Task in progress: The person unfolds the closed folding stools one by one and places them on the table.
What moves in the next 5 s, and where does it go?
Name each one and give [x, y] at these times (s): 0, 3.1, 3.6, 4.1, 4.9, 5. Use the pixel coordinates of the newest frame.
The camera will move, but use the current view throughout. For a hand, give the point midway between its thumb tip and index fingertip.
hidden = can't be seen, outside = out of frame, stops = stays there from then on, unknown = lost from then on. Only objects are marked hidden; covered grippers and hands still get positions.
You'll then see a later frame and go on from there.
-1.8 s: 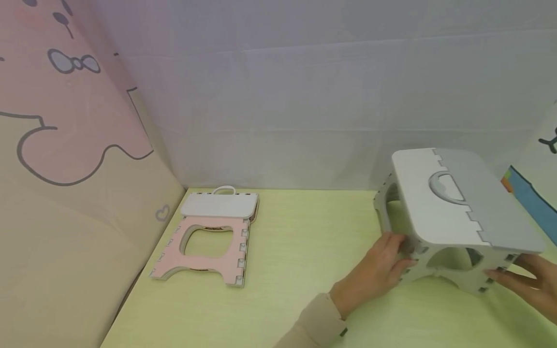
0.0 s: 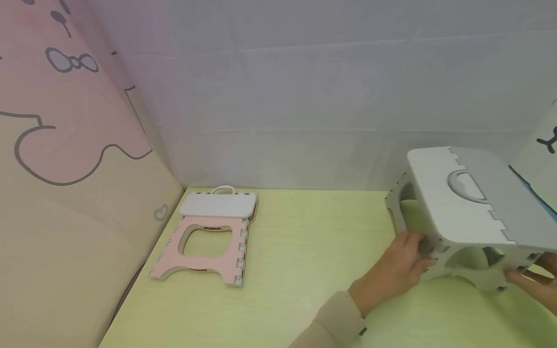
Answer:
left hand: [428, 250] [427, 254] [415, 258] [400, 263] [375, 261] [371, 261]

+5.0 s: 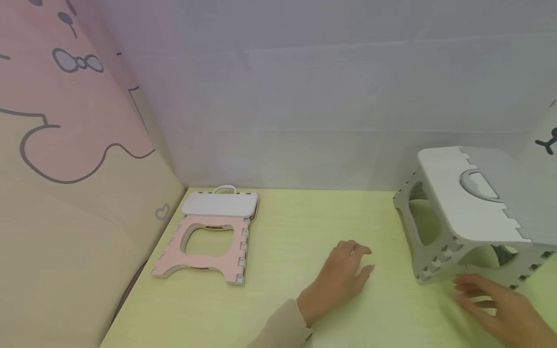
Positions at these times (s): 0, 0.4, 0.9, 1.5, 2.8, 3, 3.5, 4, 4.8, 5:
left hand: [371, 260] [360, 257] [341, 254] [316, 256] [278, 255] [273, 255] [258, 254] [240, 250] [221, 250] [215, 250]
right hand: [451, 288] [438, 287] [422, 285] [400, 281] [356, 271] [350, 270] [335, 268] [319, 268] [297, 270] [291, 270]

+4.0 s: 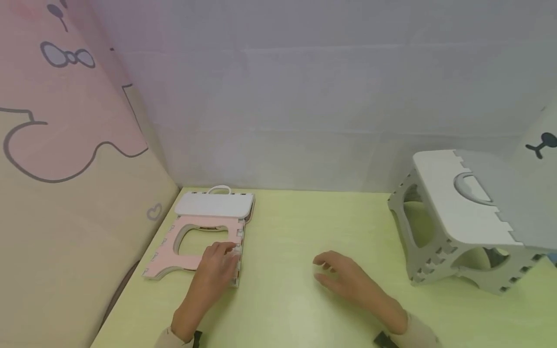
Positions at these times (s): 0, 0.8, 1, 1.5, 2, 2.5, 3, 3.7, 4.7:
left hand: [235, 252] [215, 252] [210, 251] [203, 252] [199, 254] [204, 259] [203, 260] [209, 266] [225, 271]
right hand: [315, 270] [292, 272] [286, 271] [269, 274] [255, 280] [245, 283] [235, 282] [233, 280] [242, 279]

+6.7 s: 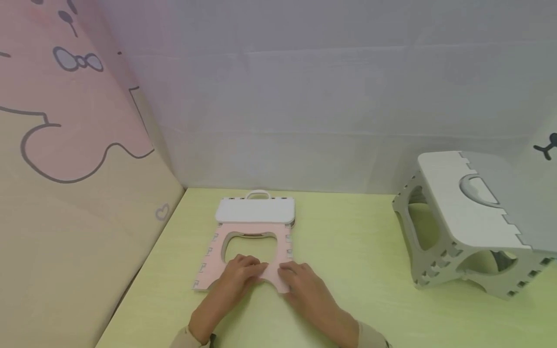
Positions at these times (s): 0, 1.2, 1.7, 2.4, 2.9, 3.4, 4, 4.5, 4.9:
pink and white folding stool: [252, 239] [273, 240] [279, 239] [286, 240] stops
left hand: [263, 272] [284, 275] [286, 276] [290, 277] [291, 277] [287, 277] [268, 263] [250, 255] [237, 249]
right hand: [280, 283] [299, 290] [302, 292] [304, 299] [306, 300] [312, 288] [316, 264] [322, 243] [330, 229]

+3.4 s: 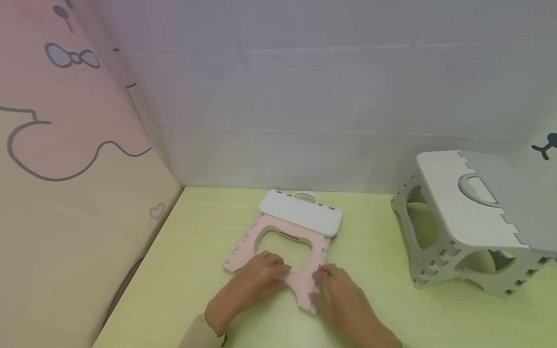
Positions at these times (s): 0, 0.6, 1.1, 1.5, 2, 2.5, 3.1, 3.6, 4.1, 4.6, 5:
left hand: [285, 277] [267, 263] [248, 254] [236, 248] [229, 247] [232, 250] [240, 255] [242, 258] [240, 255] [240, 253] [242, 249]
right hand: [311, 287] [315, 264] [321, 243] [329, 228] [333, 219] [334, 214] [331, 214] [330, 215] [333, 221] [339, 232] [342, 236]

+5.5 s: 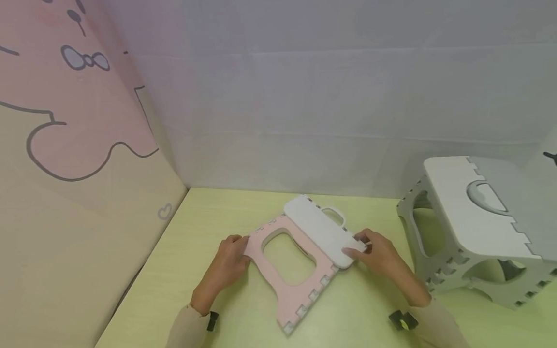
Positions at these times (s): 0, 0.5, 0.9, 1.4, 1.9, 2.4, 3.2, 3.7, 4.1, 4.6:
left hand: [247, 248] [249, 245] [250, 242] [252, 240] [255, 237] [256, 236] [257, 235] [263, 240] [269, 247] [277, 260]
right hand: [349, 245] [352, 251] [356, 257] [358, 260] [360, 262] [361, 265] [362, 266] [364, 248] [367, 241] [365, 236]

